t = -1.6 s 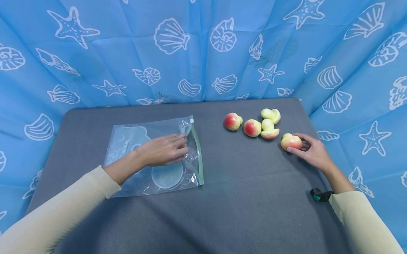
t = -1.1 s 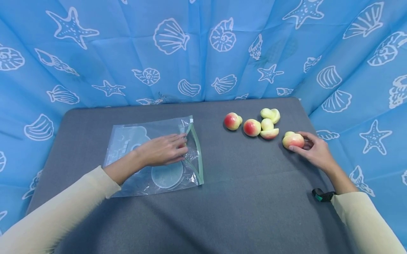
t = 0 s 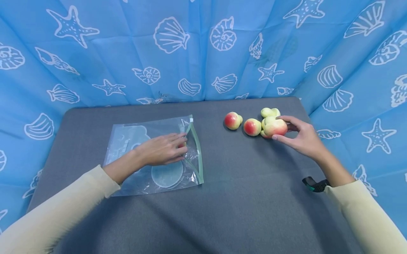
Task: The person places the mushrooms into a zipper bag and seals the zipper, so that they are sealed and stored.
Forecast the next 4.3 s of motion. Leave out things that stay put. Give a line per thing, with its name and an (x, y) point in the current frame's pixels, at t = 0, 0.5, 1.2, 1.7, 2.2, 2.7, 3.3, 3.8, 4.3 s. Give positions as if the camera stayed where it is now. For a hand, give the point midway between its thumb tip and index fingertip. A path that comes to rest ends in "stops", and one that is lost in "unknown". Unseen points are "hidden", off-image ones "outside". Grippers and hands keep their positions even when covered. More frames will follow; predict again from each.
red-capped toy mushroom: (275, 127) (252, 128) (225, 138) (216, 145) (208, 150) (200, 156) (197, 157) stops
right hand: (279, 128) (256, 129) (229, 139) (220, 146) (212, 150) (203, 156) (199, 158) (199, 158) (200, 155)

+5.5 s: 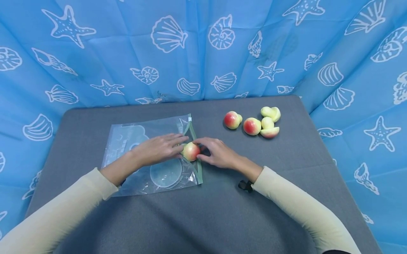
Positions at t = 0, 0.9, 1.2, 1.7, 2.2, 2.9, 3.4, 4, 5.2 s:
right hand: (199, 150) (197, 149) (195, 150) (193, 148) (194, 147) (208, 144) (228, 135) (258, 117) (282, 121)

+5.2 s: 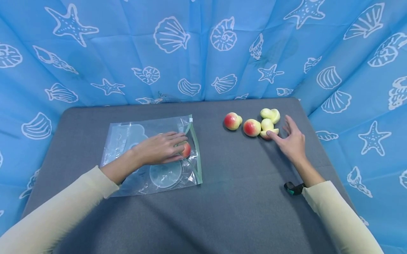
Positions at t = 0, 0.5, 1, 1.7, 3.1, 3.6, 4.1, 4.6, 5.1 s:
red-capped toy mushroom: (268, 129) (268, 129) (269, 129) (269, 129) (272, 128) (271, 123) (265, 120) (252, 121) (240, 124)
right hand: (282, 123) (280, 127) (278, 128) (276, 127) (278, 128) (278, 125) (272, 122) (259, 124) (246, 128)

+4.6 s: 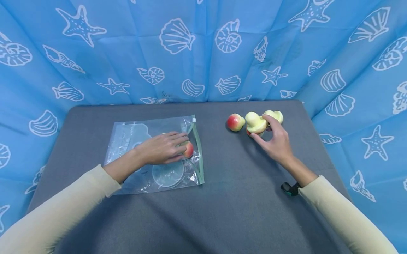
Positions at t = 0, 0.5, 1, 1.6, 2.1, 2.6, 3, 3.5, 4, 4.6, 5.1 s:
red-capped toy mushroom: (256, 123) (244, 125) (227, 139) (217, 147) (208, 154) (203, 160) (200, 161) (200, 157) (198, 157) (193, 158) (191, 157)
right hand: (262, 126) (250, 129) (234, 142) (224, 149) (215, 156) (208, 161) (204, 162) (208, 156) (206, 156) (203, 156) (200, 155)

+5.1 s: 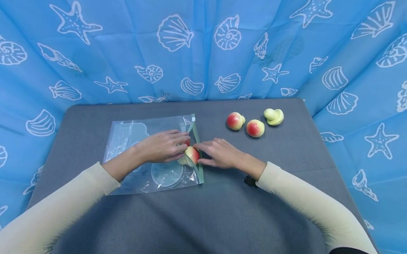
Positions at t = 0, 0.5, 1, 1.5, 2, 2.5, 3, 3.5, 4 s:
red-capped toy mushroom: (190, 157) (189, 156) (187, 156) (186, 155) (182, 159) (179, 162) stops
right hand: (200, 155) (199, 155) (197, 154) (196, 153) (194, 155) (193, 157) (194, 158) (208, 143) (225, 127)

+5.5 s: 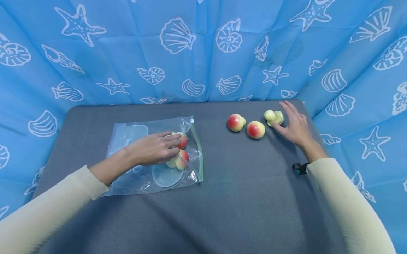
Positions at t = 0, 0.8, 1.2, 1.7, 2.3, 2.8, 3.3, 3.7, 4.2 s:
pale yellow toy mushroom: (274, 118) (274, 118) (274, 117) (274, 118) (274, 119) (281, 116) (281, 111) (271, 110) (258, 112)
right hand: (280, 113) (277, 118) (277, 116) (278, 116) (280, 116) (286, 114) (285, 109) (275, 108) (262, 111)

